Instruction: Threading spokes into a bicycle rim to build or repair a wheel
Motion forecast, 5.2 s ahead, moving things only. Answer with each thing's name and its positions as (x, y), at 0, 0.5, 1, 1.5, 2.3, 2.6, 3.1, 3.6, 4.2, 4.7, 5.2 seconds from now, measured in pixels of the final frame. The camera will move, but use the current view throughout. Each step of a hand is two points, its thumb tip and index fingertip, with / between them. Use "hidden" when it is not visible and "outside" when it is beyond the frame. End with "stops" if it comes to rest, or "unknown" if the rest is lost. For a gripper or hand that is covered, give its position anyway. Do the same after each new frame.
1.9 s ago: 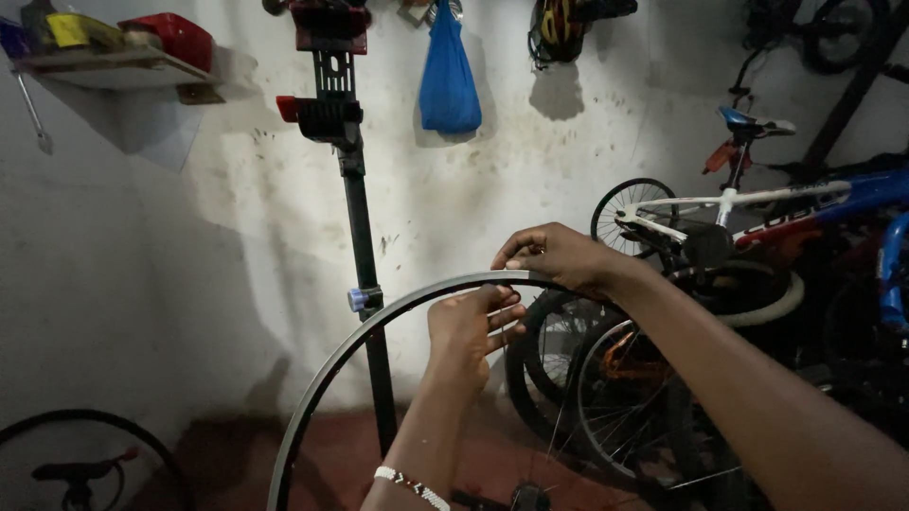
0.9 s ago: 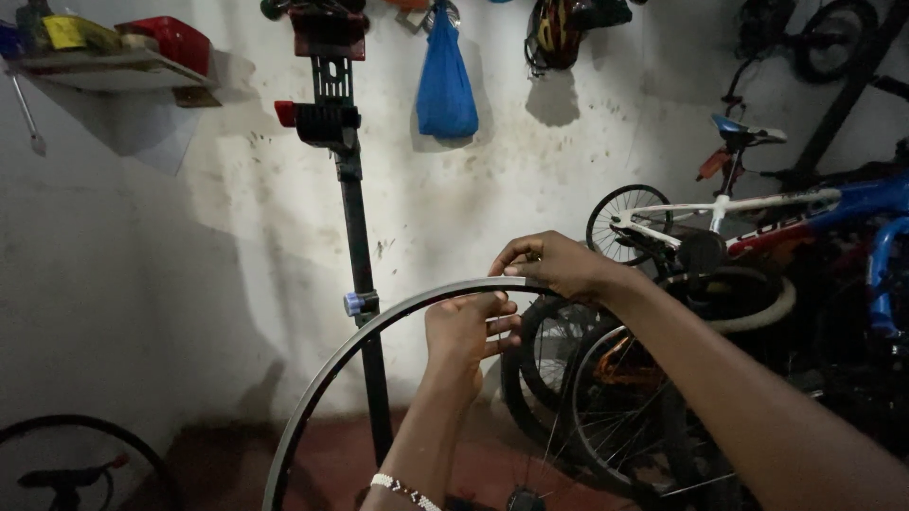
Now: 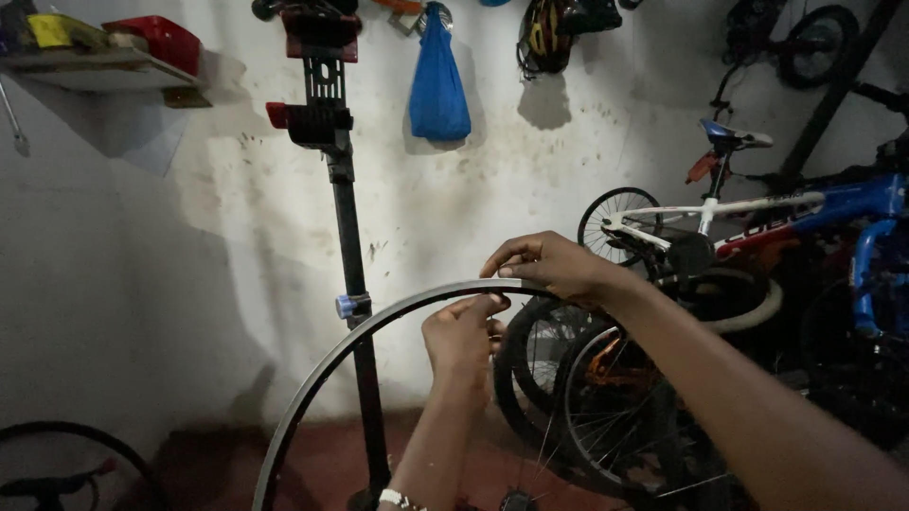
left hand: (497, 302)/(500, 301) (486, 295)/(482, 291) (496, 291)/(483, 320) (486, 289)/(502, 309) (483, 304)/(482, 286) (488, 303)/(484, 281) (493, 302)/(489, 288) (496, 305)/(490, 291) (509, 318)/(510, 337) (511, 320)/(514, 340) (504, 321)/(507, 314)
right hand: (493, 274)/(478, 269) (503, 265)/(489, 268) (508, 275)/(490, 280) (499, 276)/(486, 280) (504, 279)/(490, 283) (504, 279)/(497, 281) (518, 281)/(507, 279) (499, 277)/(498, 286) (491, 283)/(489, 285) (491, 289)/(488, 293) (495, 308)/(501, 303)

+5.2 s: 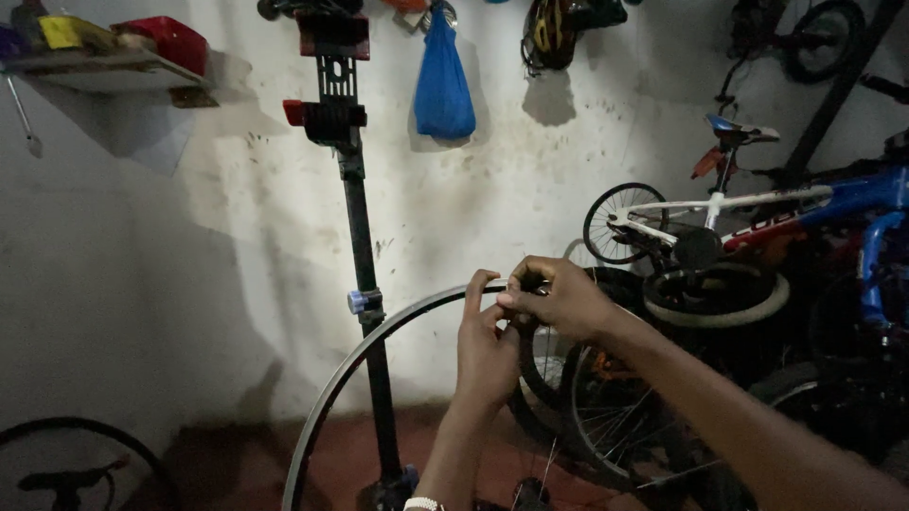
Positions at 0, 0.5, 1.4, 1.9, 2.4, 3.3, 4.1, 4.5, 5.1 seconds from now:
silver bicycle wheel rim with hub: (445, 295) (449, 300) (451, 298) (450, 298) (453, 298) (440, 288) (462, 272) (462, 275) (459, 280)
thin metal spoke: hidden hidden (507, 323) (506, 322) (507, 323) (475, 307) hidden hidden hidden
left hand: (514, 310)/(517, 303) (507, 298)/(515, 299) (514, 315)/(530, 316) (515, 316)/(527, 319) (511, 322)/(521, 304) (500, 303)/(496, 278) (527, 286)/(519, 276) (531, 277)/(534, 276) (519, 288)/(520, 289)
right hand: (505, 298)/(510, 293) (509, 312)/(510, 301) (503, 314)/(508, 289) (508, 314)/(511, 298) (505, 313)/(509, 294) (550, 245)/(549, 257) (533, 240)/(534, 260) (510, 246)/(517, 264) (505, 245)/(511, 268)

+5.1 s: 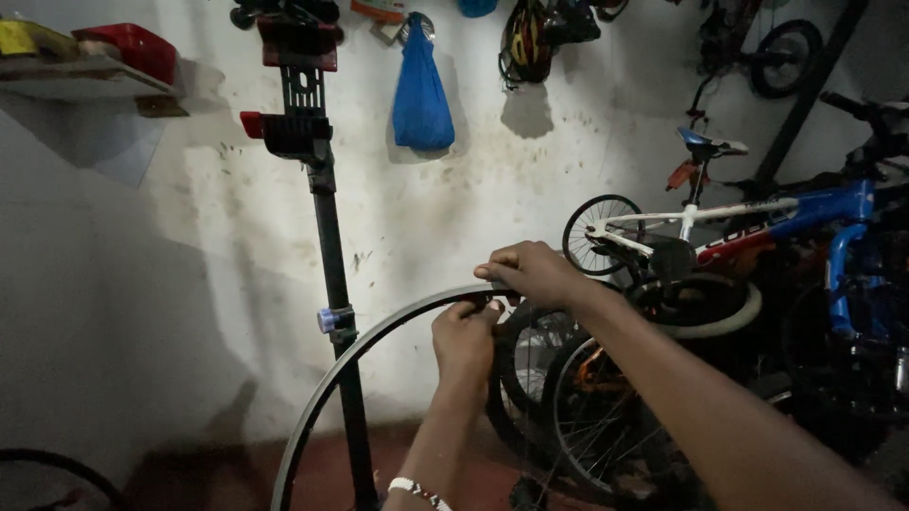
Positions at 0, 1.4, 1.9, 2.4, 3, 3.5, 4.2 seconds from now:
silver bicycle wheel rim with hub: (435, 299) (430, 301) (425, 298) (425, 311) (426, 318) stops
left hand: (497, 308)/(498, 308) (498, 304)/(494, 308) (493, 301)/(495, 300) (477, 317)/(482, 304) (496, 325)/(491, 318) stops
right hand: (482, 263)/(488, 287) (484, 254)/(501, 285) (478, 255)/(499, 282) (460, 272)/(495, 289) (470, 280)/(499, 302) (471, 274)/(501, 301) (474, 281)/(503, 304)

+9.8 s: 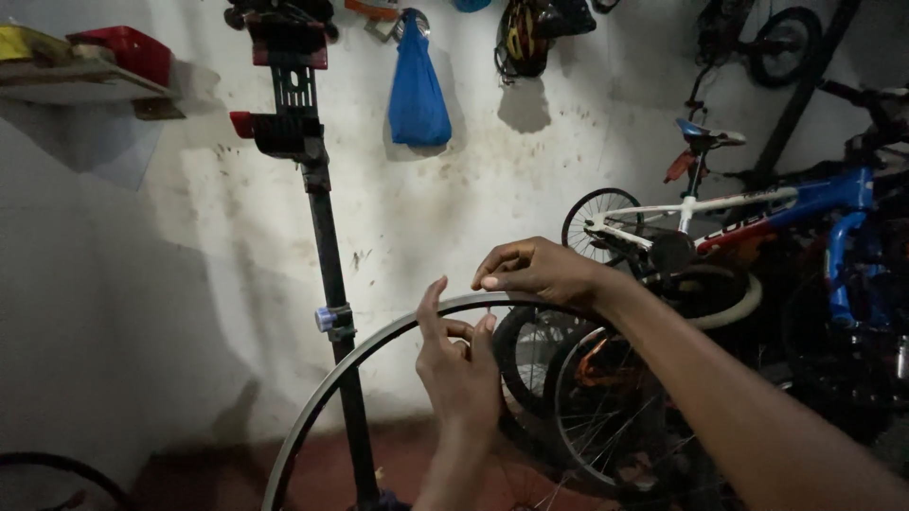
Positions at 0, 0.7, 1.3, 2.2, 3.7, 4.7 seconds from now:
left hand: (485, 316)/(440, 281) (478, 310)/(458, 298) (503, 324)/(478, 282) (492, 318)/(476, 275) (507, 320)/(503, 328) (509, 336)/(500, 330)
right hand: (484, 285)/(476, 286) (497, 295)/(489, 292) (497, 273)/(500, 277) (500, 302)/(496, 304) (510, 305)/(501, 307) (514, 319)/(500, 315)

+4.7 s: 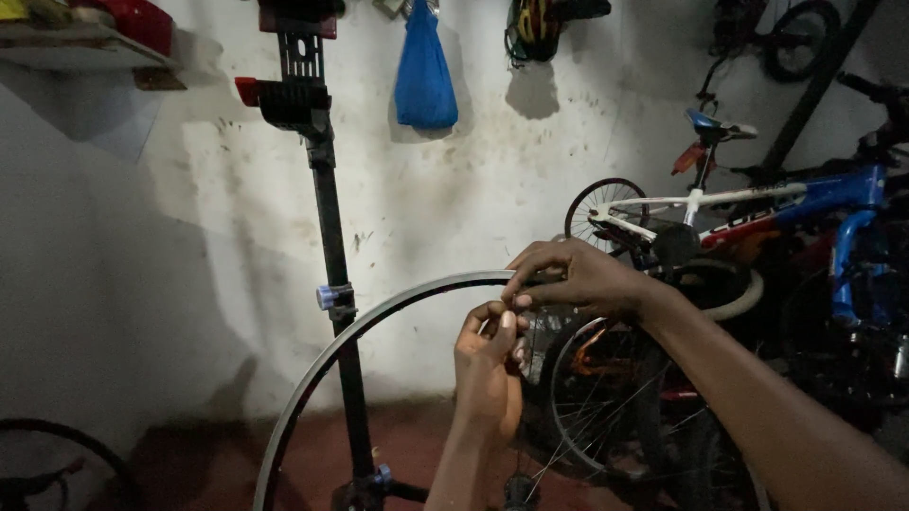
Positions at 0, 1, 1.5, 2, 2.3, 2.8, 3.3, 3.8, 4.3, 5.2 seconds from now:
left hand: (514, 314)/(504, 309) (484, 293)/(510, 307) (488, 300)/(501, 305) (455, 307)/(487, 315) (467, 306)/(484, 319) (467, 311)/(475, 302) (469, 310)/(485, 319) (449, 309)/(483, 322) (427, 310)/(489, 316) (405, 471)/(389, 480)
right hand: (520, 298)/(506, 293) (515, 290)/(509, 287) (513, 288)/(511, 287) (509, 285)/(512, 288) (510, 287)/(511, 291) (512, 287)/(514, 289) (509, 288)/(512, 292) (510, 287)/(515, 292) (508, 288)/(515, 294) (499, 280)/(506, 290)

